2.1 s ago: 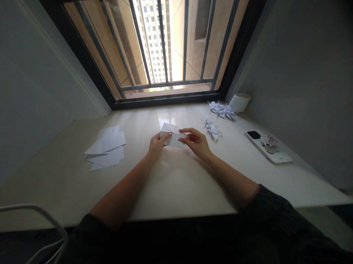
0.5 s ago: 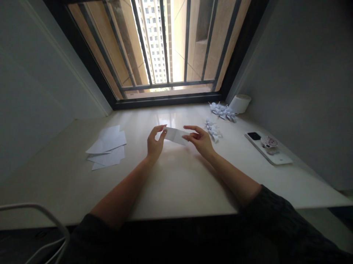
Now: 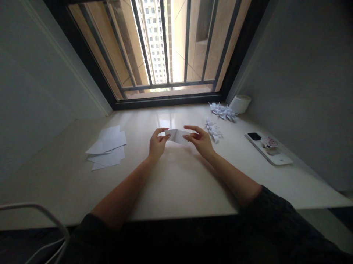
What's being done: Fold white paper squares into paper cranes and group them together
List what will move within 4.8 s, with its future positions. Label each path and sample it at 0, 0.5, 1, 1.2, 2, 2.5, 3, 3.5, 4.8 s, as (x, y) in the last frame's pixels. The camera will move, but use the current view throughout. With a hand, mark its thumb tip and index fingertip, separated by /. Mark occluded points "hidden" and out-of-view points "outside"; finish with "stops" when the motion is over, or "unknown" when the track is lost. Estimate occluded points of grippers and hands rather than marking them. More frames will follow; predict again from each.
left hand: (171, 135)/(168, 130) (175, 137)/(173, 131) (179, 140)/(178, 137) (179, 141)/(179, 138) (177, 139)/(177, 137) (176, 138)/(177, 136) stops
right hand: (184, 136)/(185, 127) (181, 141)/(183, 128) (180, 142)/(182, 127) (179, 144)/(180, 128) (181, 141)/(181, 129) (181, 141)/(182, 129) (178, 145)/(177, 133) (178, 144)/(176, 133) (184, 136)/(182, 131)

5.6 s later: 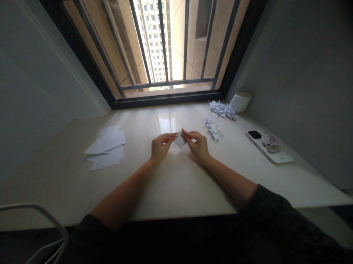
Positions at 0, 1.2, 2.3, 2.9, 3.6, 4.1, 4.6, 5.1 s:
white paper square: (180, 139) (182, 137) (181, 138) (182, 136) (178, 132) (177, 132) (177, 132) (183, 141)
left hand: (176, 137)/(177, 133) (176, 138)/(176, 139) (175, 137)/(174, 142) (178, 138)/(177, 144) (177, 138)/(178, 142) (176, 138)/(177, 140) (175, 137)/(175, 142) (177, 143)/(176, 144)
right hand: (183, 136)/(181, 130) (179, 141)/(181, 142) (184, 135)/(184, 143) (186, 133)/(186, 135) (180, 139)/(182, 138) (182, 136)/(182, 140) (183, 135)/(182, 140) (178, 143)/(180, 141)

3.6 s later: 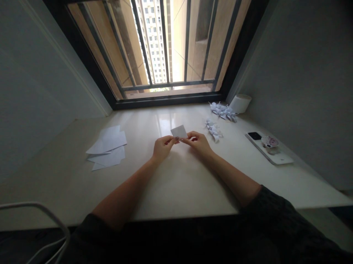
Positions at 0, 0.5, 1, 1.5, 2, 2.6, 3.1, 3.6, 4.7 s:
white paper square: (179, 133) (178, 133) (178, 133) (184, 142) (186, 143) (179, 139) (178, 136) (178, 136) (178, 133)
left hand: (178, 138)/(179, 142) (177, 138)/(178, 141) (176, 138)/(176, 143) (179, 143)/(178, 145) (181, 143)/(178, 145) (173, 135)/(173, 142) (177, 138)/(173, 129) (177, 136)/(178, 133) (176, 138)/(177, 136)

